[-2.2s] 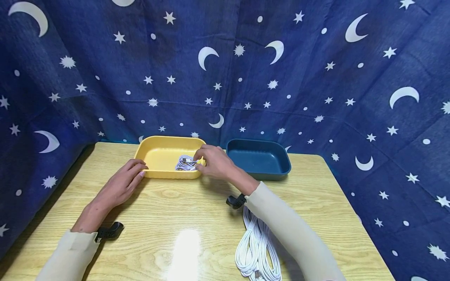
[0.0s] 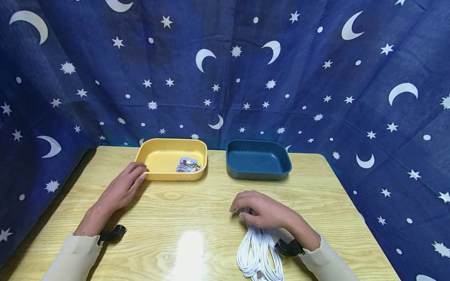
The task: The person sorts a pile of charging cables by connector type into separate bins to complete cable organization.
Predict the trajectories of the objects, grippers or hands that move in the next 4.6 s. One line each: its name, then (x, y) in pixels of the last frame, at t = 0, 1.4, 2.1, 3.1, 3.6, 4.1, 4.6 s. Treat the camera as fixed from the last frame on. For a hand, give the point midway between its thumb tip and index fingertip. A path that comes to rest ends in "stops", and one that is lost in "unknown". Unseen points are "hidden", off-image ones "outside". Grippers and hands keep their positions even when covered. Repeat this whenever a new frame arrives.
bundled white charging cable: (250, 242) (248, 238) (248, 218) (257, 186) (259, 172) (259, 161) (258, 158)
right hand: (238, 214) (248, 235) (250, 215) (261, 186) (263, 173) (264, 163) (263, 159)

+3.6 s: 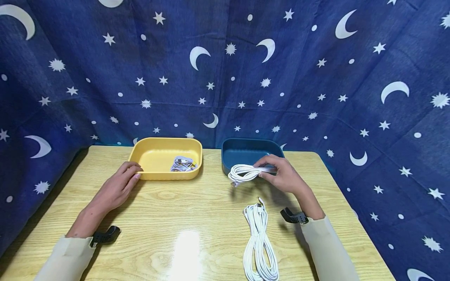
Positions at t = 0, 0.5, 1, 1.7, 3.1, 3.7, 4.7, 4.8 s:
bundled white charging cable: (254, 171) (254, 160) (253, 156) (249, 166) stops
right hand: (258, 172) (259, 161) (258, 158) (256, 158) (261, 163) (263, 170) (265, 185) (265, 187)

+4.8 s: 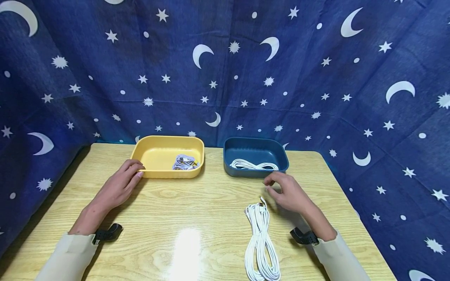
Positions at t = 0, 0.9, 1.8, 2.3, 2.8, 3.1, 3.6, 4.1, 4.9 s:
bundled white cable with protruding plug: (265, 237) (265, 237) (265, 237) (265, 236) (265, 235) (267, 235) (270, 232) (272, 221) (273, 213)
right hand: (267, 187) (268, 213) (264, 226) (262, 227) (262, 225) (264, 226) (266, 221) (269, 213) (270, 207)

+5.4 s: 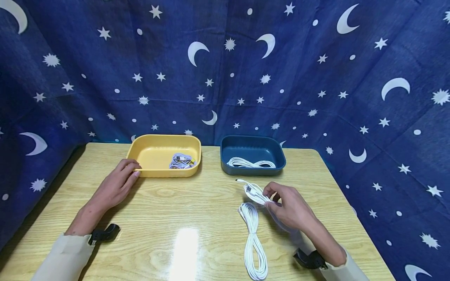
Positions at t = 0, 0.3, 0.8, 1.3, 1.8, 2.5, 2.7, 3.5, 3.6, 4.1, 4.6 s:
bundled white cable with protruding plug: (271, 205) (271, 200) (270, 188) (268, 175) (267, 171) (264, 164) (263, 163) (256, 158) (256, 157) (254, 154) (253, 152)
right hand: (268, 201) (269, 197) (267, 186) (266, 176) (265, 172) (263, 165) (262, 163) (254, 157) (253, 156) (254, 154) (253, 152)

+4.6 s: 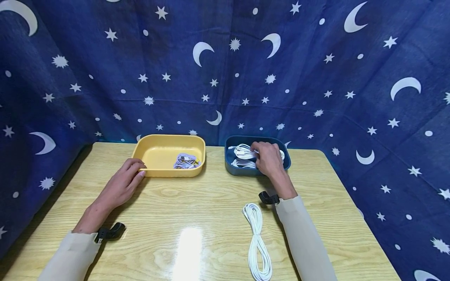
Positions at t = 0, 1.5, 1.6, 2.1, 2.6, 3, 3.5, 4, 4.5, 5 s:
right hand: (258, 153) (254, 153) (254, 154) (255, 160) (256, 167) (256, 169) (255, 174) (254, 183) (254, 195) (254, 205)

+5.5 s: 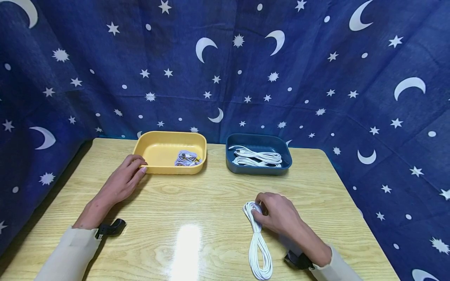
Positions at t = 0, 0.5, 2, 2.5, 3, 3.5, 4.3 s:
bundled white charging cable: (258, 238) (258, 237) (260, 229) (260, 224) (263, 216) (265, 204) (264, 185)
right hand: (257, 210) (254, 223) (257, 228) (259, 226) (262, 217) (263, 205) (263, 186)

